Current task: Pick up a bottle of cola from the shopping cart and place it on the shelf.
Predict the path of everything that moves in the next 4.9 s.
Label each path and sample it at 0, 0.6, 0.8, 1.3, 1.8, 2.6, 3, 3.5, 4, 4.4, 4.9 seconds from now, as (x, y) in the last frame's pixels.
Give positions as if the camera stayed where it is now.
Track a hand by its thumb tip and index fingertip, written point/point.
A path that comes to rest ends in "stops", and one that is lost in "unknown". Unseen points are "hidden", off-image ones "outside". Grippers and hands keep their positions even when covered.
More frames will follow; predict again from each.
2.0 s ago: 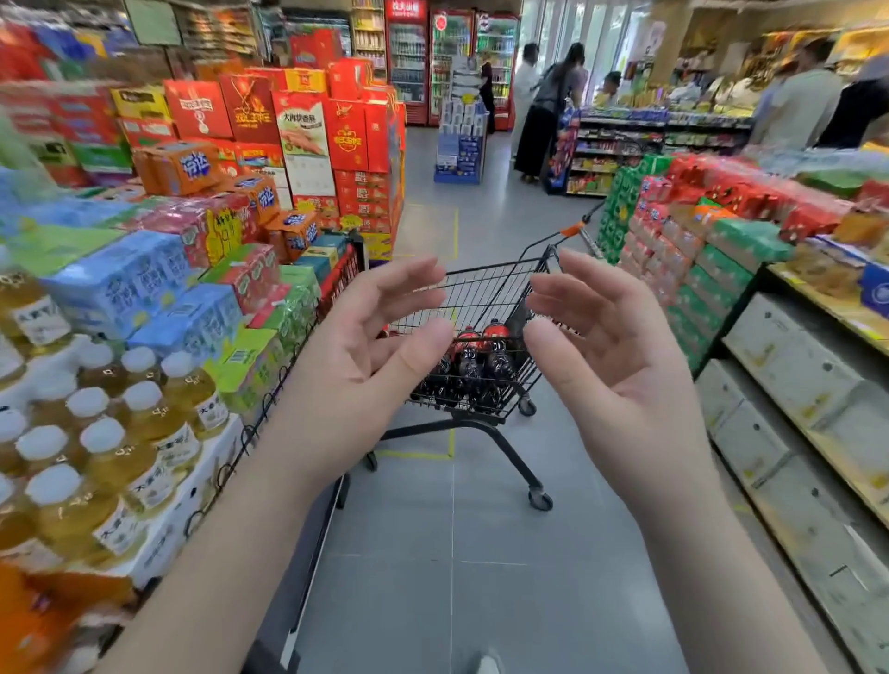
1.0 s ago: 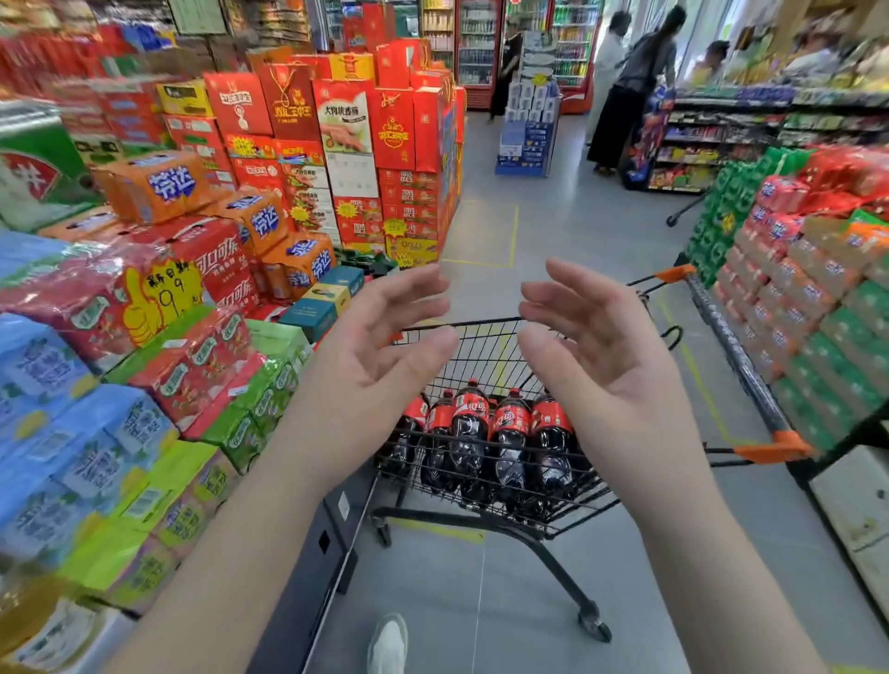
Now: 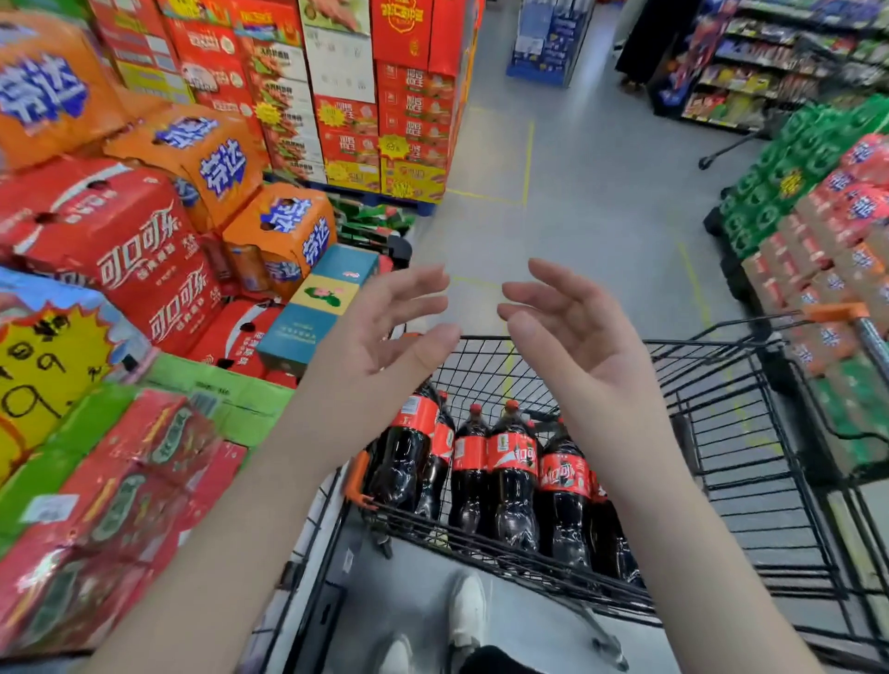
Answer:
large cola bottle with red cap: (407, 445) (407, 445) (407, 445) (407, 445) (410, 446) (422, 438) (421, 444) (422, 435) (449, 352) (460, 239) (449, 98)
left hand: (446, 327)/(439, 274) (449, 360)/(435, 339) (440, 378)/(424, 358) (428, 405)/(406, 389) (420, 417)/(397, 401) (428, 451)/(391, 424) (436, 477)/(388, 444) (442, 470)/(399, 443) (469, 397)/(435, 365) (471, 321)/(423, 265) (447, 238)/(388, 141)
right hand: (524, 327)/(532, 268) (490, 336)/(491, 318) (472, 338)/(473, 329) (424, 357)/(447, 371) (400, 367)/(423, 386) (420, 371)/(428, 380) (429, 368)/(435, 376) (435, 362)/(436, 368) (464, 284)/(469, 283) (477, 223)/(502, 160) (445, 32)/outside

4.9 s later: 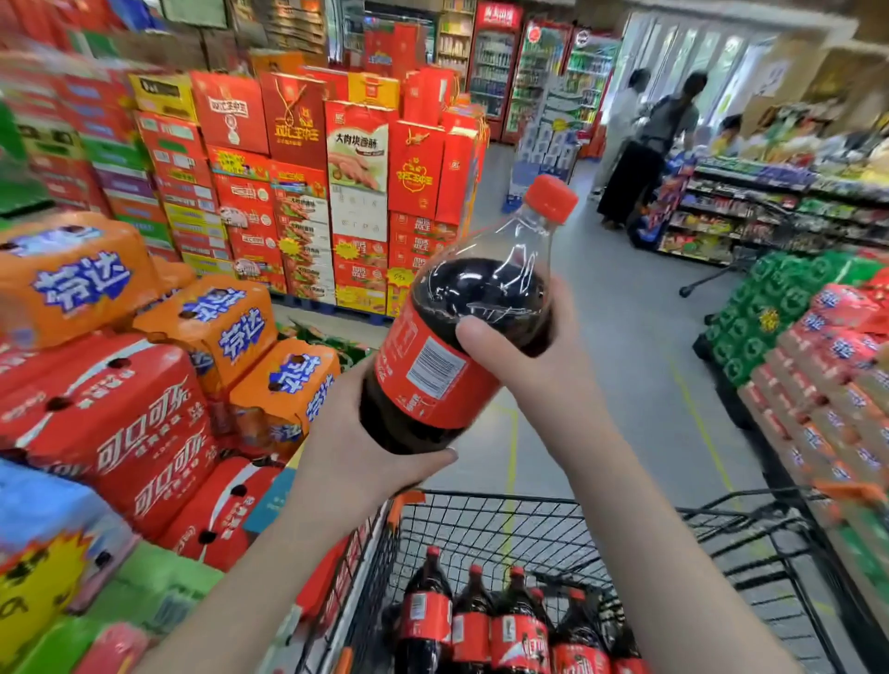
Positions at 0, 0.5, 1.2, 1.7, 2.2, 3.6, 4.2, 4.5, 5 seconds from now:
large cola bottle with red cap: (458, 336) (678, 560) hidden hidden hidden hidden hidden hidden hidden
left hand: (453, 460)/(400, 361) (469, 531)/(386, 411) outside unknown
right hand: (460, 333)/(502, 258) (502, 413)/(517, 268) unknown

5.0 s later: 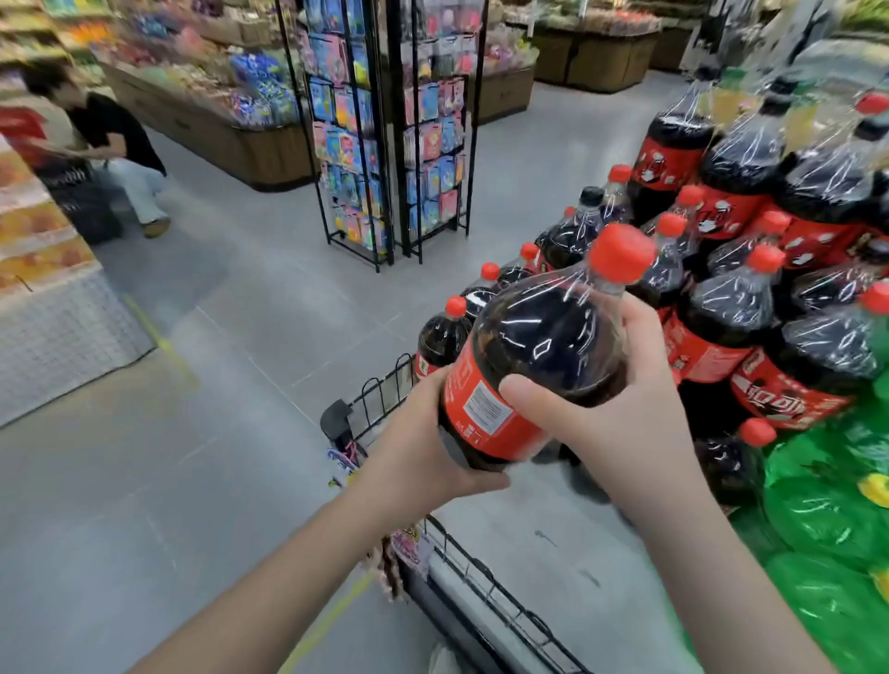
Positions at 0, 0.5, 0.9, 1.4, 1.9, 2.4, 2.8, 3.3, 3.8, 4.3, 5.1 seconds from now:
large cola bottle with red cap: (532, 364) (532, 348) (501, 350) (485, 367) (480, 376) (476, 378) (474, 375) (473, 375) (480, 381) (480, 387) (473, 391)
left hand: (512, 478)/(478, 370) (516, 440)/(499, 366) (493, 436)/(487, 368) (489, 434)/(476, 397) (480, 441)/(481, 406) (478, 441)/(477, 408) (478, 439)/(475, 408) (475, 441)/(473, 415) (473, 445)/(469, 423) (465, 459)/(451, 445) (507, 498)/(526, 490)
right hand: (507, 399)/(579, 286) (507, 364)/(553, 286) (471, 357)/(516, 307) (454, 370)/(504, 332) (451, 378)/(504, 345) (447, 378)/(499, 348) (445, 375)/(495, 343) (442, 373)/(509, 341) (451, 381)/(522, 344) (454, 398)/(531, 370) (505, 456)/(580, 445)

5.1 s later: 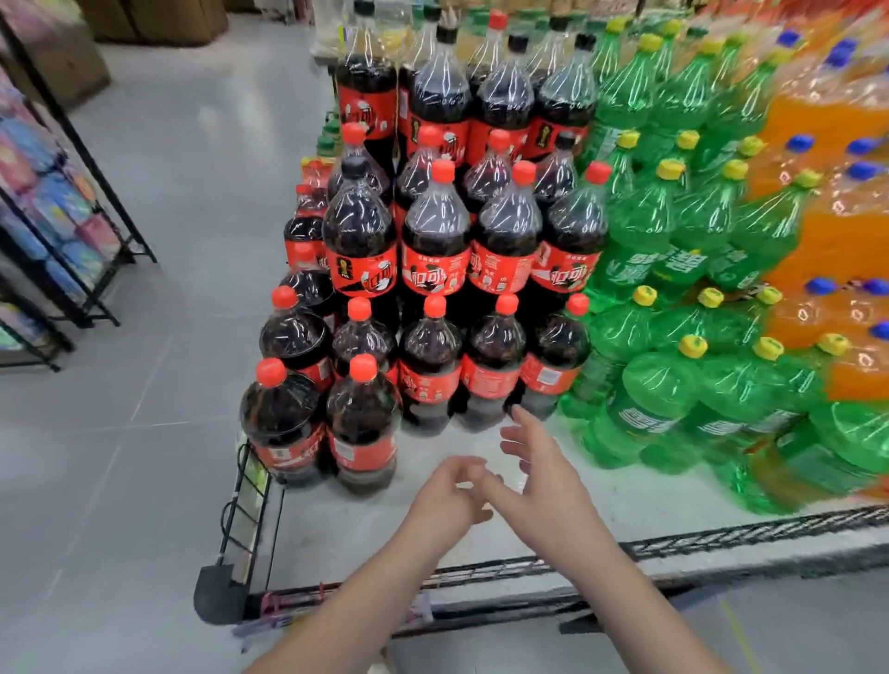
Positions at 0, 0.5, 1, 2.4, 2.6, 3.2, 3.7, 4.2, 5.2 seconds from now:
left hand: (491, 498)/(489, 475) outside outside outside outside outside outside outside outside
right hand: (470, 469)/(509, 404) outside unknown

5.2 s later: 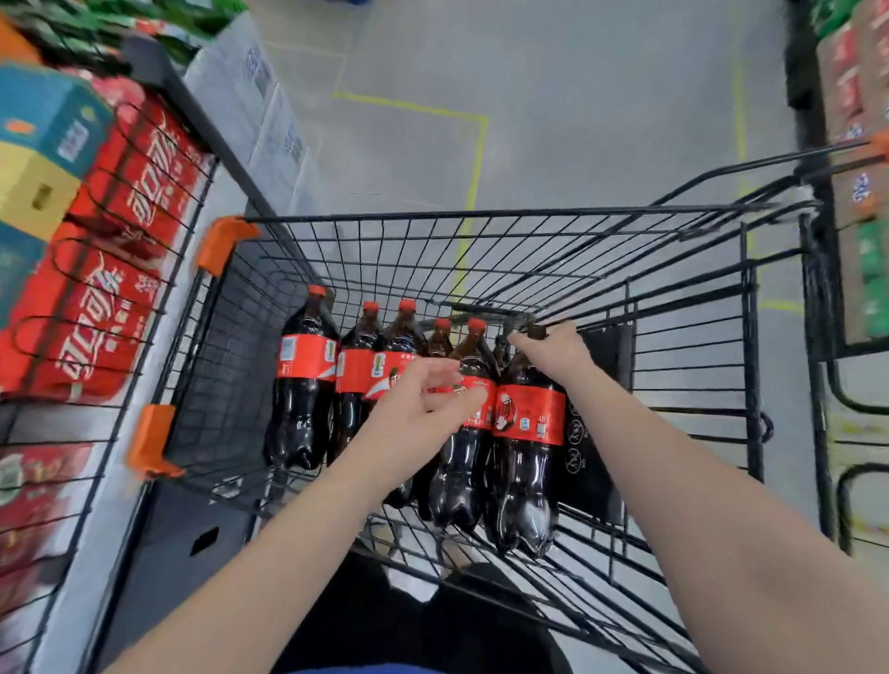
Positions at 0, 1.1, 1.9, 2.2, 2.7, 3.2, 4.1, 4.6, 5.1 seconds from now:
large cola bottle with black cap: (528, 435) (533, 439) (545, 449) (573, 416) (692, 156) hidden hidden hidden hidden
left hand: (483, 385)/(462, 360) (521, 454)/(481, 417) (550, 534)/(522, 453) (568, 510)/(540, 415) (634, 390)/(573, 209) unknown
right hand: (507, 331)/(560, 329) (541, 327)/(557, 341) (576, 338)/(583, 359) (639, 309)/(633, 333) outside unknown

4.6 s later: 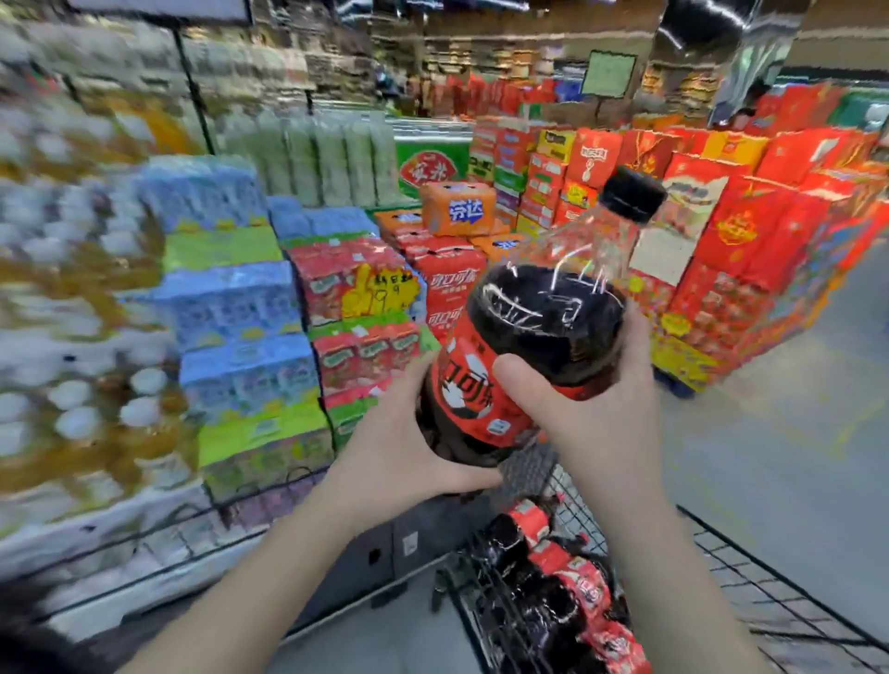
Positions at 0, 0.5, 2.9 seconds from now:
large cola bottle with black cap: (531, 347) outside hidden
left hand: (506, 482)/(467, 354) outside unknown
right hand: (503, 377)/(576, 281) outside unknown

